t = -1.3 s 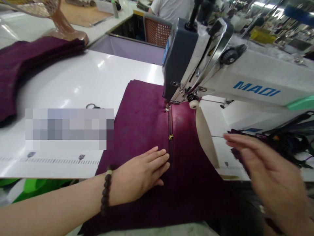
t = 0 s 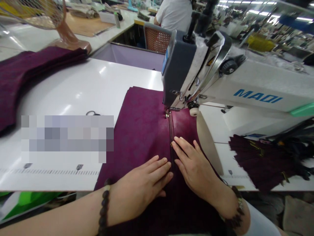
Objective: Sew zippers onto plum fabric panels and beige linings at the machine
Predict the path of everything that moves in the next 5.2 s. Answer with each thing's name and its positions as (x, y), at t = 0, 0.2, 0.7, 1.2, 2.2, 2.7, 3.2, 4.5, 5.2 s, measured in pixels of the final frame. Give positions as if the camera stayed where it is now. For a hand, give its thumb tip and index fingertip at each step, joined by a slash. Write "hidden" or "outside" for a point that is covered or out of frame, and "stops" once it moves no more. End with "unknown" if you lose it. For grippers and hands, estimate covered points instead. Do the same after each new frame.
plum fabric panel with zipper: (158, 153) (158, 152) (157, 151) (157, 150) (156, 140) (154, 130) (153, 120) (155, 118) (155, 117)
beige lining piece: (208, 142) (208, 141) (208, 141) (207, 140) (204, 133) (202, 127) (201, 124) stops
left hand: (169, 192)/(174, 174) (169, 193)/(174, 174) (169, 191)/(175, 176) (169, 190)/(174, 173) (167, 172)/(173, 159) (166, 155)/(171, 146) (165, 142)/(170, 136) (166, 155)/(170, 133) (165, 155)/(170, 131)
right hand: (179, 158)/(171, 143) (179, 158)/(170, 144) (179, 158)/(170, 143) (179, 156)/(171, 142) (177, 145)/(170, 132) (175, 133)/(169, 122) (172, 124)/(169, 115) (173, 121)/(169, 115) (171, 123)/(168, 116)

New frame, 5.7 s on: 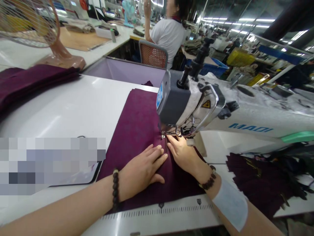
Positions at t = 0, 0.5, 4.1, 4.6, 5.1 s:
plum fabric panel with zipper: (150, 140) (151, 139) (189, 151) (189, 154) (192, 142)
beige lining piece: (199, 144) (198, 144) (196, 184) (196, 184) (204, 190)
left hand: (164, 184)/(168, 156) (164, 181)/(168, 155) (154, 150)/(158, 150) (160, 156)/(164, 157) (163, 141)/(165, 141)

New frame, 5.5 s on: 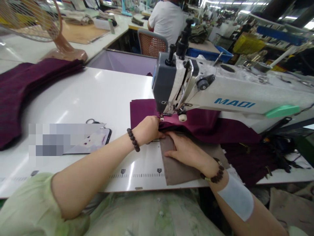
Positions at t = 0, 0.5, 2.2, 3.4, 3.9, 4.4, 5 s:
plum fabric panel with zipper: (186, 125) (186, 125) (169, 139) (167, 136) (176, 135) stops
left hand: (164, 135)/(160, 127) (161, 132)/(162, 129) (163, 134)/(160, 133) (164, 146)/(160, 125) (165, 145)/(160, 123) stops
right hand: (165, 154)/(164, 134) (165, 153)/(163, 133) (171, 131)/(167, 124) (172, 137)/(165, 128) unknown

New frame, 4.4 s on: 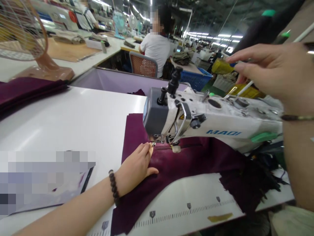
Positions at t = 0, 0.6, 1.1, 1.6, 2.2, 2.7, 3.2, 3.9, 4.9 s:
plum fabric panel with zipper: (169, 161) (172, 160) (171, 159) (169, 159) (162, 158) (162, 158) (159, 158) (160, 157) (162, 195)
left hand: (157, 171)/(153, 147) (158, 172)/(153, 147) (158, 169)/(153, 146) (159, 169)/(153, 145) (158, 170)/(153, 146) (157, 170)/(152, 149) (157, 169)/(152, 147) (158, 162)/(153, 146) (155, 177)/(156, 156)
right hand: (237, 64)/(229, 57) (219, 81)/(225, 84) unknown

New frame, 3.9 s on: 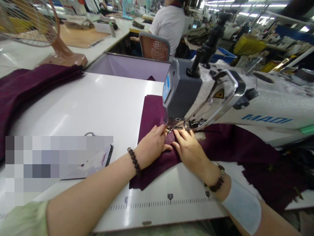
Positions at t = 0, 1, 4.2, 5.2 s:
plum fabric panel with zipper: (176, 144) (179, 180) (235, 188) (178, 199)
left hand: (173, 149)/(168, 133) (171, 163)/(171, 143) outside/(223, 234) unknown
right hand: (173, 142)/(172, 131) (179, 157)/(174, 143) (245, 234)/(231, 198) outside

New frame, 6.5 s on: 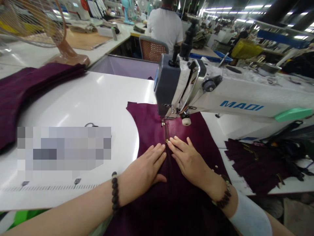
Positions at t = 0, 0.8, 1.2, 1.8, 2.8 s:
plum fabric panel with zipper: (169, 167) (168, 164) (167, 162) (168, 165) (167, 144)
left hand: (164, 179)/(167, 154) (163, 160)/(165, 140) (163, 155)/(165, 136) (165, 188)/(167, 164) (163, 152)/(166, 138)
right hand: (176, 153)/(167, 143) (169, 138)/(166, 127) (170, 136)/(167, 123) (174, 159)/(168, 143) (171, 135)/(167, 124)

